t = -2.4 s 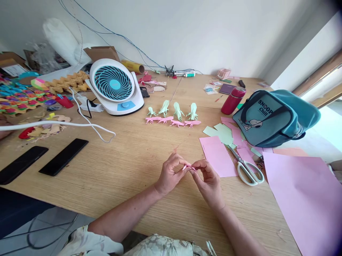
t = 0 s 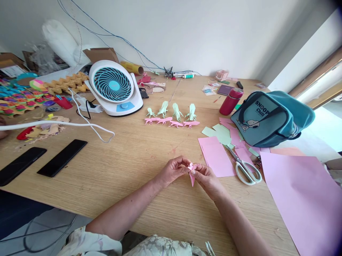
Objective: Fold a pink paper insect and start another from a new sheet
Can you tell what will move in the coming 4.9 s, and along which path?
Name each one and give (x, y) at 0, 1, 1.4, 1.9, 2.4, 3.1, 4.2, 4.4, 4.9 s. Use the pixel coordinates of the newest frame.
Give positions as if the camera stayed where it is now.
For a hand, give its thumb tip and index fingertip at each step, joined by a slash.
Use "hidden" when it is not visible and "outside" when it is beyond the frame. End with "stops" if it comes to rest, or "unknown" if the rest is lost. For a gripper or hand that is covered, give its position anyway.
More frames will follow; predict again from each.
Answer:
pink folded paper insect: (192, 172) (191, 168) (191, 179) (188, 175) (188, 167) (189, 167) (186, 169) stops
left hand: (192, 169)/(191, 168) (191, 165)/(190, 165) (191, 173)/(198, 170) (191, 173)/(189, 174) (193, 168)/(187, 166) (192, 169)/(188, 169) stops
right hand: (191, 170)/(191, 174) (190, 167)/(191, 171) (190, 176)/(189, 181) (189, 175)/(188, 184) (190, 168)/(190, 170) (191, 169)/(192, 174) (193, 166)/(191, 165) (193, 166)/(191, 165) (194, 167)/(193, 168)

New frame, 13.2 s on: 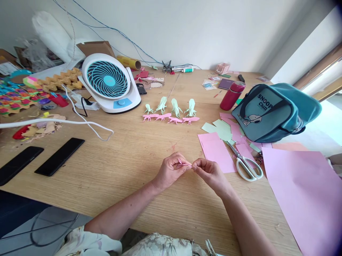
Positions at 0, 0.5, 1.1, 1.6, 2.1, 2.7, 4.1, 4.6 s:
left hand: (191, 167)/(190, 168) (192, 166)/(188, 167) (192, 166)/(188, 166) (192, 166)/(187, 166) (193, 166)/(188, 167) (189, 164)/(187, 167) (190, 165)/(188, 167) (189, 160)/(188, 164)
right hand: (192, 165)/(193, 170) (194, 167)/(192, 169) (195, 167)/(190, 169) (196, 166)/(192, 167) (195, 167)/(191, 169) (194, 166)/(191, 165) (193, 166)/(193, 169) (195, 162)/(194, 161)

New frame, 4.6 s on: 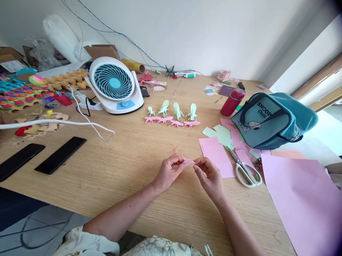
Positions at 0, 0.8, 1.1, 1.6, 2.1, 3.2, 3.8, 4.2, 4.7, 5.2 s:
pink folded paper insect: (187, 163) (188, 164) (189, 166) (189, 166) (189, 167) (190, 165) (190, 165) (191, 165) (191, 164) (194, 164)
right hand: (195, 166)/(195, 164) (192, 167)/(193, 164) (191, 167)/(190, 167) (191, 167)/(191, 168) (191, 166)/(191, 168) (190, 166)/(190, 165) (190, 165)/(189, 168) (190, 165)/(189, 169) (190, 165)/(189, 169) (195, 162)/(193, 168)

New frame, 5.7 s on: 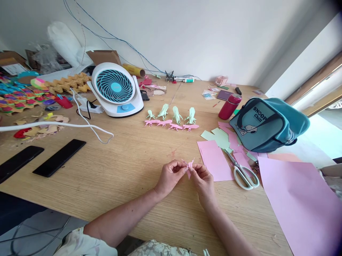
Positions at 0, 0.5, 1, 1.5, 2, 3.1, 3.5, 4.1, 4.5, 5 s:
pink folded paper insect: (190, 167) (189, 167) (188, 166) (187, 167) (186, 168) (185, 167) (187, 167) (184, 167) (183, 165) (179, 160)
left hand: (190, 167)/(188, 170) (189, 167)/(188, 168) (191, 170)/(195, 170) (188, 165)/(189, 169) (190, 169)/(185, 170) (189, 166)/(182, 170) (191, 170)/(185, 171) (192, 172)/(186, 173) (189, 168)/(186, 172) (184, 161)/(180, 166)
right hand: (190, 167)/(190, 169) (190, 169)/(190, 170) (190, 171)/(190, 173) (190, 168)/(189, 170) (188, 169)/(191, 174) (183, 173)/(186, 176) (184, 172)/(188, 178) (183, 174)/(186, 180) (183, 174)/(186, 180) (188, 172)/(194, 184)

